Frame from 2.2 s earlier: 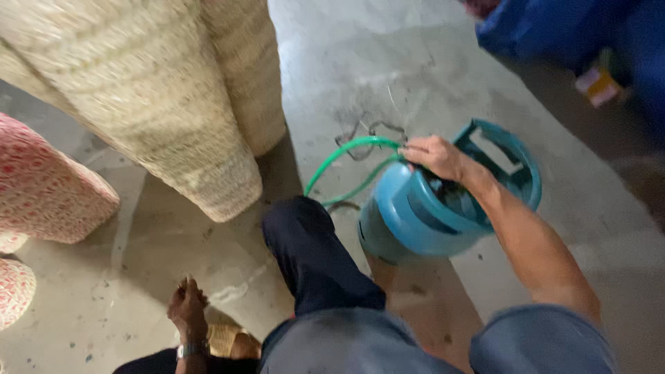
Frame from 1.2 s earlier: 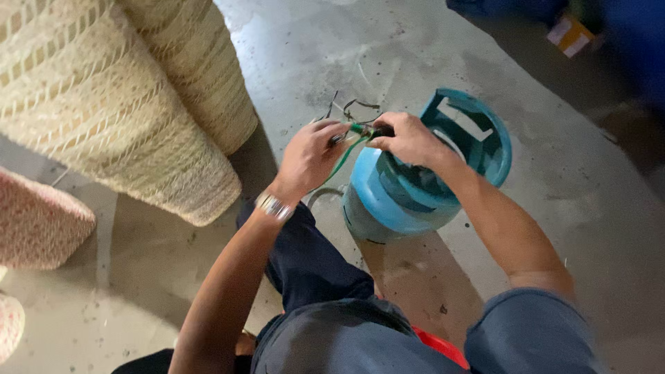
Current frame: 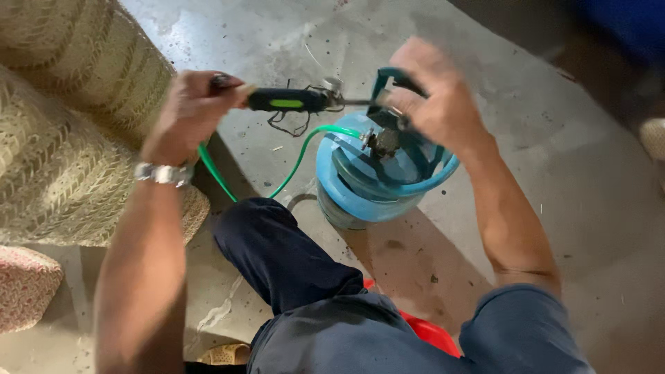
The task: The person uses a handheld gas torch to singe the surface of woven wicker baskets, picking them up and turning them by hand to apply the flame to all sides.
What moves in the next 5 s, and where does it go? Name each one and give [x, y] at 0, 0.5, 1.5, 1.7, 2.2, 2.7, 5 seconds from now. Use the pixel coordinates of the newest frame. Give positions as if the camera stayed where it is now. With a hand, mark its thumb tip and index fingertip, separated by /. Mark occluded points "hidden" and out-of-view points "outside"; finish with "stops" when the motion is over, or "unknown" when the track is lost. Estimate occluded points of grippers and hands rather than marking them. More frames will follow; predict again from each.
gas torch with black handle and green hose: [322, 101] [164, 115] [187, 212] [206, 239] [138, 319] outside [21, 308]
small red lighter: [217, 83] [83, 205] [160, 294] [199, 322] outside outside [163, 364]
left hand: [245, 92]/[241, 103] [107, 190]/[111, 186] [169, 275]/[179, 281] [202, 308]/[206, 308] [151, 360]/[163, 337] outside [157, 350]/[165, 336]
right hand: [395, 99]/[399, 73] [358, 145]/[391, 142] [243, 236]/[239, 219] [191, 271]/[211, 264] [149, 357]/[146, 336] outside [55, 270]/[48, 269]

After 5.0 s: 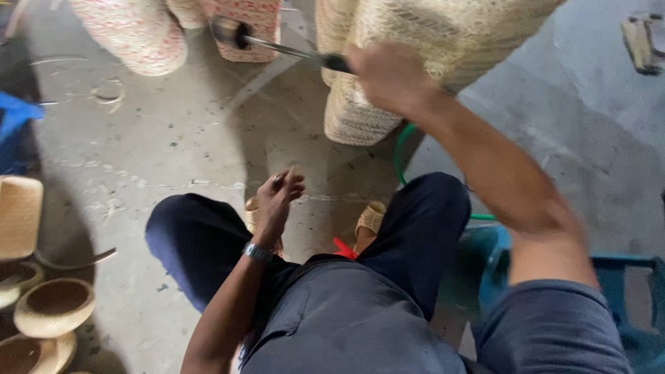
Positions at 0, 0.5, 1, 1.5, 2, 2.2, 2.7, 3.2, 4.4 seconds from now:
gas torch with black handle and green hose: [320, 59] [318, 91] [316, 122] [314, 150] [311, 153] [312, 143] [329, 157] [316, 172] [341, 155]
small red lighter: [277, 184] [277, 187] [272, 185] [268, 198] [259, 203] [248, 205] [258, 205] hidden [331, 192]
left hand: [291, 173]/[297, 171] [295, 177]/[297, 176] [288, 178]/[292, 179] [282, 189]/[290, 186] [273, 187]/[279, 194] [259, 193]/[266, 190] [274, 191]/[279, 192] [325, 181]/[322, 156] [343, 201]/[338, 164]

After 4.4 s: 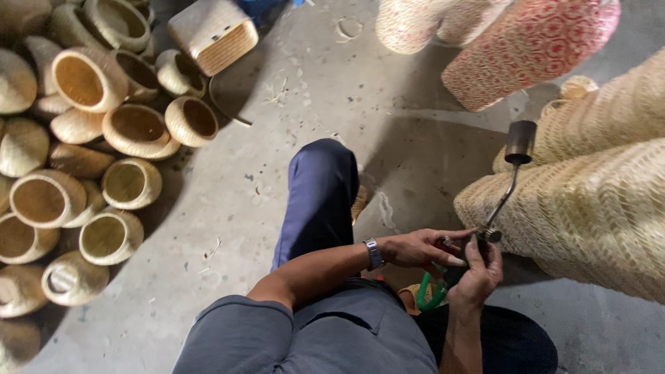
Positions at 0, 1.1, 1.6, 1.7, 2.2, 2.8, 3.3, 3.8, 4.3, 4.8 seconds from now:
gas torch with black handle and green hose: [486, 229] [462, 208] [467, 207] [462, 209] [460, 216] [459, 214] [505, 243] [484, 248] [465, 229] [461, 222]
small red lighter: [447, 243] [433, 240] [433, 243] [432, 241] [432, 245] [438, 235] [439, 156] [453, 133] [441, 124] [437, 124]
left hand: [453, 259]/[472, 231] [442, 255]/[450, 238] [445, 258]/[452, 239] [443, 257]/[451, 239] [443, 260]/[453, 243] [445, 246]/[455, 234] [437, 166]/[447, 156] [453, 143]/[458, 138] [445, 98]/[444, 131] [451, 106]/[439, 130]
right hand: [473, 243]/[473, 235] [466, 203]/[465, 223] [472, 215]/[462, 244] [468, 216]/[460, 245] [473, 219]/[462, 235] [448, 225]/[446, 226] [492, 247]/[479, 257] [472, 256]/[460, 267] [458, 236]/[448, 253] [454, 233]/[445, 249]

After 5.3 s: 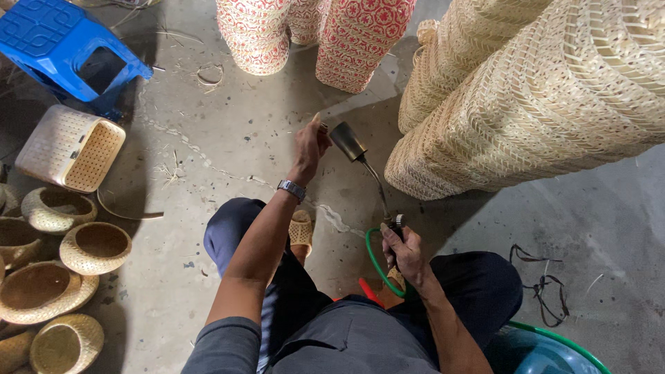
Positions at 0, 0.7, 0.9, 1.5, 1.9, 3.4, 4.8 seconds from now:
gas torch with black handle and green hose: [388, 215] [389, 216] [389, 216] [414, 209] [390, 182] [380, 220] [384, 219]
small red lighter: [322, 133] [317, 137] [318, 137] [383, 231] [564, 287] hidden hidden
left hand: [316, 117]/[327, 134] [315, 130]/[319, 136] [314, 132]/[321, 137] [381, 236]/[387, 223] [542, 287]/[567, 282] [398, 253]/[402, 248] [401, 254]/[403, 249]
right hand: [385, 229]/[388, 247] [386, 227]/[389, 244] [386, 227]/[390, 244] [411, 224]/[408, 235] [400, 230]/[398, 231] [379, 245]/[376, 255] [384, 246]/[380, 251]

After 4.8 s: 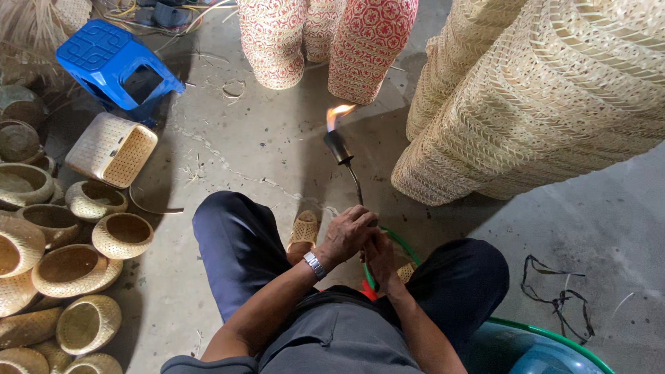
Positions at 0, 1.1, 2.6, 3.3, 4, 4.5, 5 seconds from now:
gas torch with black handle and green hose: [362, 205] [361, 205] [362, 204] [375, 207] [372, 201] [363, 196] [360, 196]
left hand: [372, 234]/[375, 230] [369, 235]/[375, 229] [372, 231]/[376, 224] [353, 226]/[347, 197] [347, 218]/[341, 194] [373, 222]/[374, 218] [370, 220]/[370, 213]
right hand: [365, 233]/[361, 239] [366, 233]/[361, 240] [367, 233]/[363, 238] [372, 223]/[369, 235] [368, 213]/[367, 218] [365, 225]/[363, 232] [362, 224]/[360, 230]

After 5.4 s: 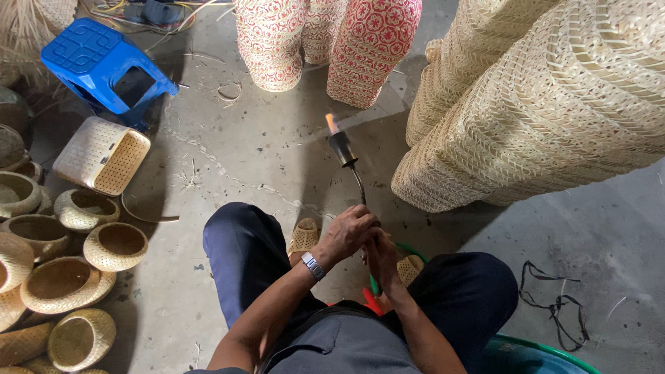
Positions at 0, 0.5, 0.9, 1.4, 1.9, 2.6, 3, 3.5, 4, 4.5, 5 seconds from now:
gas torch with black handle and green hose: [365, 206] [413, 171] [433, 147] [437, 152] [434, 156] [438, 147] [404, 132] [367, 156] [401, 131] [392, 156] [357, 200]
red and white patterned woven basket: [381, 23] [381, 23] [381, 23] [380, 7] [375, 10] [326, 12] [293, 135] [280, 173] [203, 149] [206, 144] [201, 142]
red and white patterned woven basket: hidden hidden hidden hidden hidden [351, 66] [350, 147] [341, 173] [357, 161] [333, 174] [291, 177]
left hand: [376, 232]/[377, 224] [350, 180]/[344, 173] [353, 95]/[346, 88] [398, 15]/outside outside outside [228, 125]/[214, 111] [211, 163]/[219, 165] [138, 170]/[151, 163] [133, 155]/[152, 151] [159, 148]/[160, 143]
right hand: [367, 235]/[363, 241] [409, 186]/[406, 188] [425, 155]/[424, 171] [431, 164]/[426, 166] [430, 167]/[423, 170] [417, 161]/[421, 170] [386, 150]/[388, 135] [345, 185]/[359, 183] [378, 170]/[396, 177] [392, 174]/[399, 182] [366, 218]/[378, 213]

